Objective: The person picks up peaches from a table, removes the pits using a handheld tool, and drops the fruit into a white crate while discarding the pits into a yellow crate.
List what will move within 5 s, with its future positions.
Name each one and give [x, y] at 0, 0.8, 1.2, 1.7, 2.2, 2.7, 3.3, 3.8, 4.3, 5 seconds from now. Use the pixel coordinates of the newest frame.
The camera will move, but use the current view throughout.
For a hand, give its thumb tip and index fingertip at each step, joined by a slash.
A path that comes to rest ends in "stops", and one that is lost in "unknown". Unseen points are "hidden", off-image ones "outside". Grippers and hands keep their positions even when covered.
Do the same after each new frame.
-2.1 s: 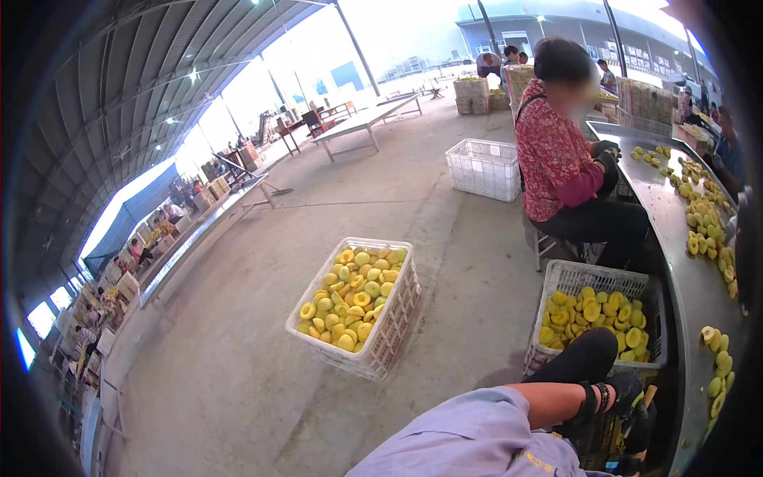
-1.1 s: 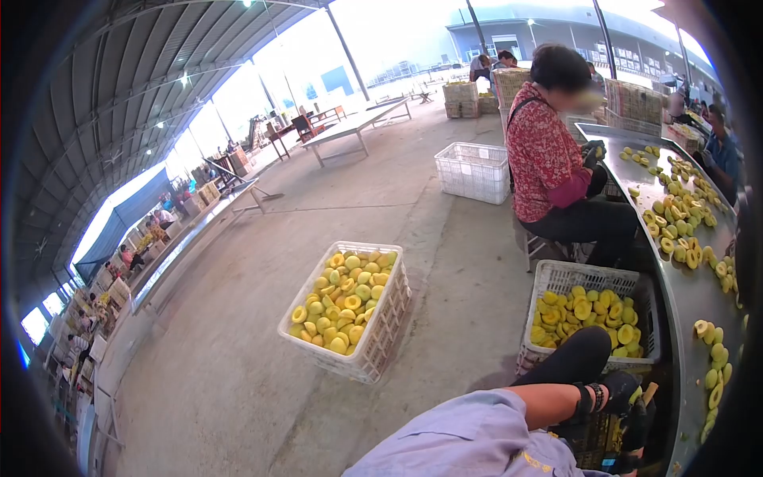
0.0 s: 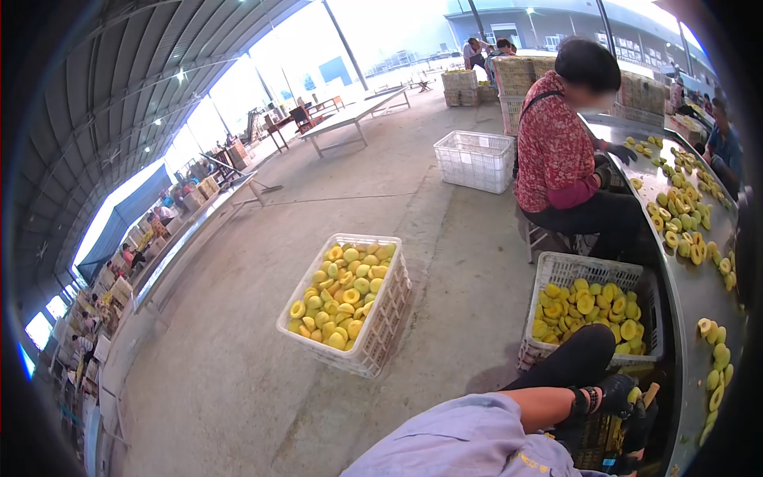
wooden-handled pitting tool: [650, 395] [667, 395] [664, 395] [657, 393] [660, 398] [654, 401] [652, 407] [649, 409] [655, 406] [672, 411]
yellow peach half: [634, 395] [659, 367] [665, 380] [656, 382] [657, 388] [648, 393] [656, 395] [652, 397] [653, 402] [668, 381]
left hand: [627, 409]/[634, 390] [657, 376]/[663, 351] [667, 371]/[670, 361] [659, 369]/[663, 361] [666, 367]/[667, 367] [655, 380]/[660, 370] [657, 388]/[657, 389] [656, 392]/[658, 388] [651, 400]/[661, 389] [673, 364]/[672, 367]
right hand: [642, 399]/[640, 393] [658, 401]/[668, 397] [655, 407]/[666, 400] [650, 404]/[655, 401] [655, 412]/[659, 407] [646, 418]/[652, 412] [641, 415]/[646, 410] [640, 412]/[645, 404] [644, 414]/[644, 407] [664, 414]/[666, 403]

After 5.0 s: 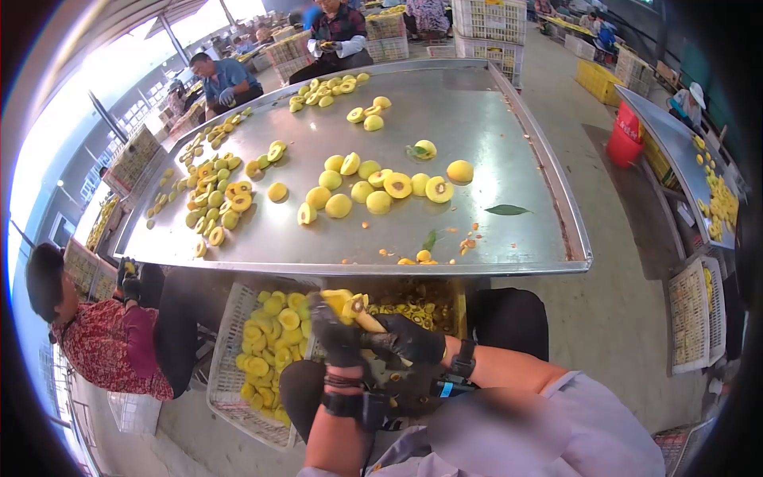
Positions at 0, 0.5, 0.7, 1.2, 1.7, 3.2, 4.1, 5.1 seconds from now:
wooden-handled pitting tool: [367, 321] [393, 343] [397, 322] [416, 305] [431, 258] [379, 315] [396, 300] [415, 332]
yellow peach half: [397, 185] [397, 185] [397, 185] [401, 195] [400, 257] [364, 298] [338, 298] hidden
left hand: [316, 301]/[322, 294] [310, 242]/[293, 219] [384, 196]/[366, 170] [410, 203]/[400, 189] [412, 258]/[406, 245] [348, 297]/[343, 283] [337, 294]/[320, 284] [454, 195]/[442, 172]
right hand: [367, 341]/[355, 332] [405, 354]/[400, 343] [400, 336]/[402, 325] [417, 313]/[412, 304] [420, 268]/[426, 255] [386, 331]/[379, 311] [390, 322]/[395, 321] [425, 348]/[425, 340]

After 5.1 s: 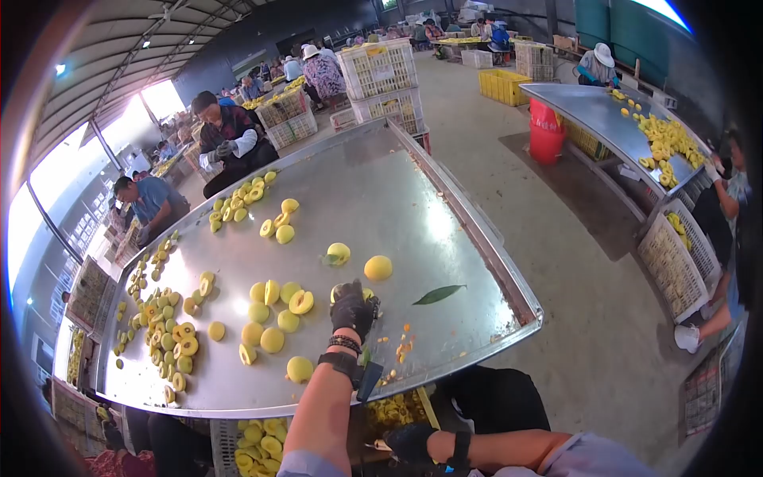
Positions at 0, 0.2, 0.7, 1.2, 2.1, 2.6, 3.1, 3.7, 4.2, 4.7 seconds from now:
wooden-handled pitting tool: [380, 445] [381, 447] [353, 411] [312, 432] [327, 433] [323, 432] [326, 438] [339, 435] [342, 434] [347, 432]
yellow peach half: [367, 297] [368, 312] [319, 405] [317, 440] [307, 433] [308, 434] [313, 433] [327, 431] [332, 428] [333, 427]
left hand: [376, 301]/[357, 280] [371, 314]/[359, 299] [319, 411]/[317, 396] [305, 443]/[302, 425] [285, 440]/[282, 421] [293, 439]/[291, 423] [304, 439]/[293, 425] [315, 434]/[303, 420] [319, 429]/[311, 418] [317, 427]/[317, 418]
right hand: [395, 456]/[393, 448] [397, 457]/[394, 449] [346, 425]/[345, 401] [318, 446]/[309, 425] [333, 445]/[328, 427] [339, 443]/[334, 428] [343, 446]/[337, 435] [356, 443]/[351, 434] [363, 441]/[353, 433] [353, 445]/[351, 433]

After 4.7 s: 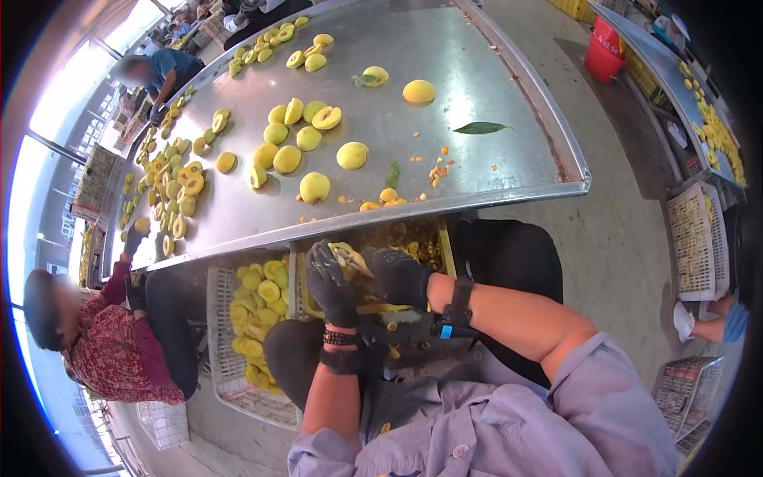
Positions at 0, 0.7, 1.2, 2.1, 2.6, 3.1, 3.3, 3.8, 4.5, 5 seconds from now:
wooden-handled pitting tool: [359, 264] [361, 273] [356, 269] [363, 277] [381, 262] [407, 239] [420, 227] [354, 271] [351, 283] [367, 282]
yellow peach half: [343, 256] [342, 261] [341, 255] [242, 277] hidden hidden hidden hidden hidden hidden
yellow peach half: [352, 155] [352, 155] [352, 155] [352, 155] [354, 155] [366, 189] [374, 212] [328, 266] [335, 274] [352, 272]
left hand: [325, 253]/[326, 243] [318, 259]/[314, 246] [329, 256]/[326, 238] [260, 306]/[255, 295] [361, 163]/[354, 136] [332, 165]/[332, 146] [392, 210]/[393, 174] [317, 275]/[306, 246] [303, 268]/[319, 252] [338, 275]/[331, 253]
right hand: [363, 281]/[363, 265] [370, 291]/[361, 273] [359, 294]/[350, 286] [358, 287]/[354, 279] [374, 280]/[370, 273] [405, 252]/[398, 227] [401, 252]/[395, 215] [361, 291]/[361, 266] [357, 304]/[348, 275] [369, 306]/[364, 288]

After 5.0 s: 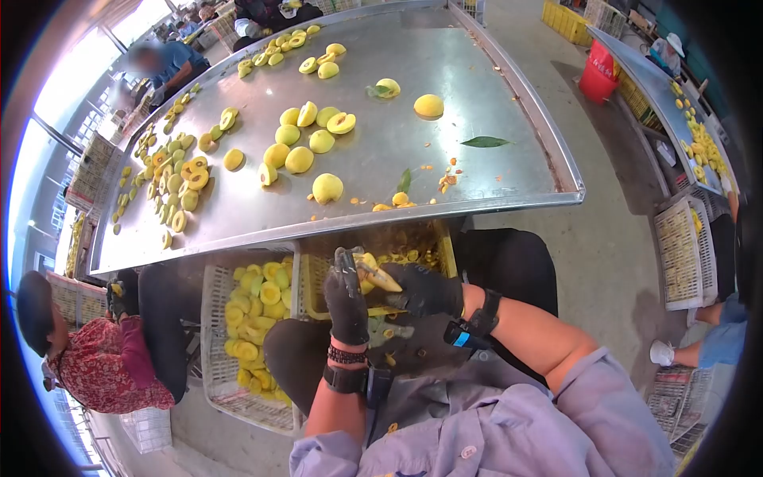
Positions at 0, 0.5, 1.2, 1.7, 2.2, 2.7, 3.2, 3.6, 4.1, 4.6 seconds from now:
wooden-handled pitting tool: [381, 278] [387, 288] [437, 104] [402, 71] [329, 140] [351, 132] [366, 174] [381, 213] [682, 256] [353, 232]
orange-yellow peach half: [428, 106] [428, 106] [428, 104] [319, 178] hidden hidden hidden hidden hidden hidden
peach half with leaf: [387, 88] [387, 88] [387, 88] [387, 88] [315, 161] hidden hidden hidden hidden hidden
bunch of peach halves: [300, 140] [300, 140] [300, 140] [300, 140] [329, 190] [331, 188] [351, 167] [331, 180] stops
left hand: [353, 271]/[346, 249] [351, 262]/[354, 254] [329, 170]/[330, 158] [266, 123]/[262, 108] [316, 153]/[320, 134] [304, 150]/[311, 133] [406, 186]/[405, 156] [348, 238]/[334, 205] [360, 210]/[340, 172] [363, 209]/[335, 167]
right hand: [383, 301]/[378, 284] [388, 306]/[388, 309] [437, 118]/[439, 99] [399, 79]/[402, 71] [348, 146]/[334, 135] [331, 148]/[337, 140] [333, 225]/[333, 184] [369, 233]/[372, 195] [675, 261]/[657, 226] [351, 253]/[361, 217]

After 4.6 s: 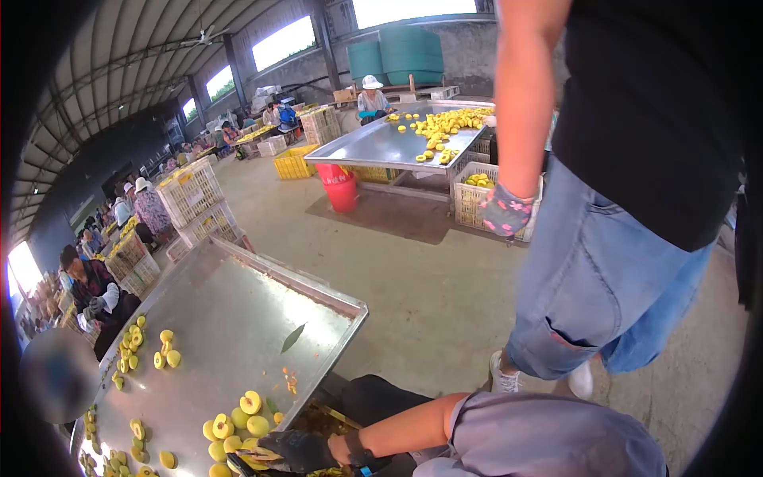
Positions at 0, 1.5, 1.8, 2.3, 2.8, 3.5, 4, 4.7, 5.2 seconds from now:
wooden-handled pitting tool: [262, 453] [252, 465] [252, 472] outside outside outside stops
yellow peach half: [252, 453] [235, 474] outside outside outside [258, 476] [255, 474] [263, 470] [263, 470]
left hand: [255, 439]/[224, 427] outside/[215, 469] outside outside outside outside/[233, 474] outside/[232, 472] [254, 475]/[241, 465] [260, 476]/[238, 467]
right hand: [272, 464]/[259, 444] [266, 471]/[254, 458] outside/[251, 467] outside/[263, 474] outside outside outside outside outside

